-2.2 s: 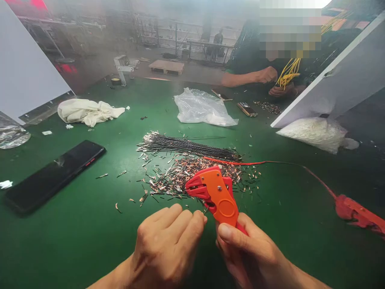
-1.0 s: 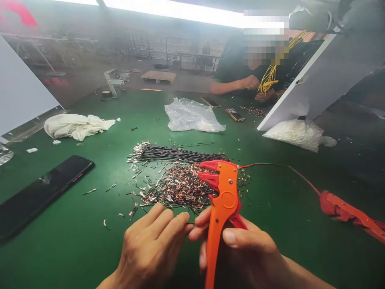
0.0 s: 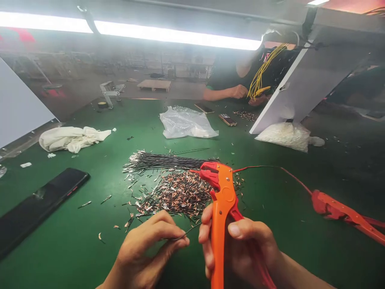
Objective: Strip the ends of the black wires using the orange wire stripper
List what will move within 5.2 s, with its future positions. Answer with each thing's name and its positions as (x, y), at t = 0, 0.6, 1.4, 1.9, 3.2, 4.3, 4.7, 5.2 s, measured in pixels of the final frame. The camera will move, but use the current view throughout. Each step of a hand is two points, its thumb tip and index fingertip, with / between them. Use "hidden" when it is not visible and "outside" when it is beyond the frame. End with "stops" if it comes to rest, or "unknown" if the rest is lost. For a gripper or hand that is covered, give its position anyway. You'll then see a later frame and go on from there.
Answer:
orange wire stripper: (226, 197) (223, 211) (214, 237) (215, 239) (213, 234) (208, 236) (209, 238) (211, 240)
short black wire: (189, 230) (167, 216) (161, 214) (159, 216) (170, 213) (168, 214) (168, 216) (169, 217)
left hand: (180, 239)/(188, 238) (150, 223)/(160, 222) (139, 218)/(150, 218) (144, 212)/(150, 227) (162, 216)/(168, 213) (163, 215)/(167, 224) stops
right hand: (232, 230)/(207, 220) (233, 270)/(202, 243) outside/(202, 285) outside/(206, 279) (207, 268)/(215, 279) (207, 282)/(201, 281) (205, 277)/(203, 277) (203, 276)/(209, 280)

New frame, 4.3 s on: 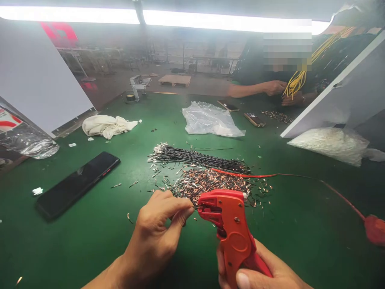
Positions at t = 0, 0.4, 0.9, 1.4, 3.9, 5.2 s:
orange wire stripper: (237, 239) (236, 240) (239, 244) hidden (250, 201) (237, 210)
right hand: (240, 287)/(226, 282) (236, 280)/(228, 278) (233, 279)/(233, 283) unknown

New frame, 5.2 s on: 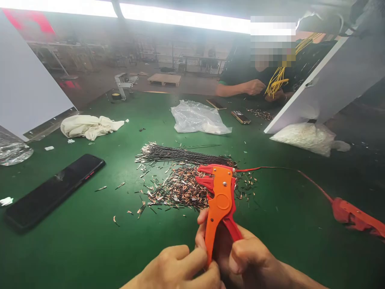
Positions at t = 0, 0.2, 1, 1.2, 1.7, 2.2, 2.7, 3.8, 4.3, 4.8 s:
orange wire stripper: (222, 202) (219, 202) (224, 213) (216, 219) (218, 219) (218, 207) (234, 199) (231, 197) (226, 210) (220, 216)
short black wire: hidden hidden (177, 223) (183, 228) (190, 236) (192, 229) (211, 231) (183, 205) (187, 213) (196, 219)
left hand: (218, 278)/(217, 274) (216, 271)/(204, 286) (185, 217)/(187, 225) (188, 219)/(191, 229) (193, 226)/(198, 235) (193, 221)/(198, 228) (200, 232)/(208, 244) (175, 209)/(183, 213) (179, 215)/(185, 221) (189, 220)/(193, 227)
right hand: (241, 274)/(204, 224) (240, 276)/(205, 222) (230, 278)/(204, 232) (221, 279)/(198, 250) (212, 246)/(203, 246) (214, 225)/(211, 239) (224, 233)/(214, 216) (230, 251)/(213, 220) (236, 287)/(207, 236) (229, 284)/(205, 246)

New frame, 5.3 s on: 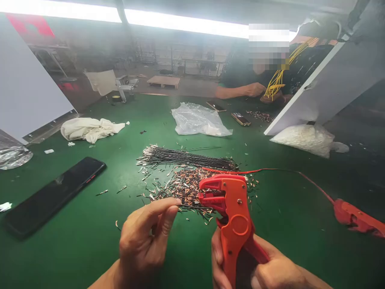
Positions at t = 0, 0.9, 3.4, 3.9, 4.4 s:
orange wire stripper: (237, 225) (235, 236) hidden hidden (231, 234)
right hand: outside/(220, 263) outside/(212, 263) unknown

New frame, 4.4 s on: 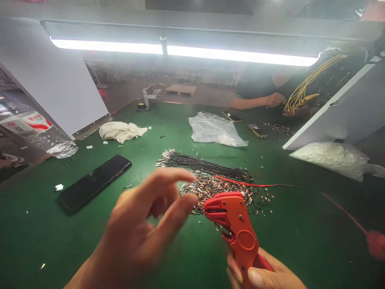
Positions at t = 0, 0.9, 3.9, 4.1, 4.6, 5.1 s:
orange wire stripper: (244, 238) (252, 239) (244, 231) (242, 231) (248, 241) (243, 224)
short black wire: hidden (207, 203) (190, 189) hidden hidden hidden
right hand: (253, 280)/(244, 286) (260, 282)/(244, 283) outside/(222, 253) outside/(220, 249) outside/(219, 254) (254, 287)/(225, 242)

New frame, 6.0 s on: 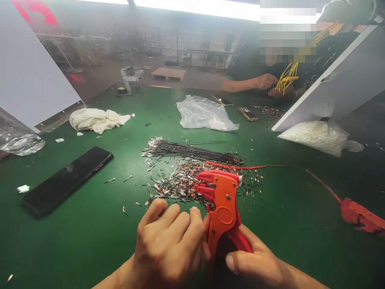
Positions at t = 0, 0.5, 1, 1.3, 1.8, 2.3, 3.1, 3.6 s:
orange wire stripper: (224, 215) (223, 217) (223, 218) (222, 219) (227, 213) (241, 194) (247, 199) (231, 217)
short black wire: hidden hidden hidden hidden (209, 206) (217, 219) (194, 193) (183, 197)
left hand: (201, 215)/(200, 216) (205, 230)/(208, 218) (207, 227)/(208, 220) (203, 224)/(208, 223) (198, 214)/(209, 216) (208, 221)/(215, 231) (186, 196)/(192, 199) (174, 196)/(179, 207)
right hand: (230, 267)/(206, 234) (225, 262)/(200, 234) (211, 245)/(207, 249) (215, 241)/(207, 244) (229, 244)/(213, 242) (241, 226)/(225, 211) (250, 237)/(223, 216) (242, 262)/(209, 238)

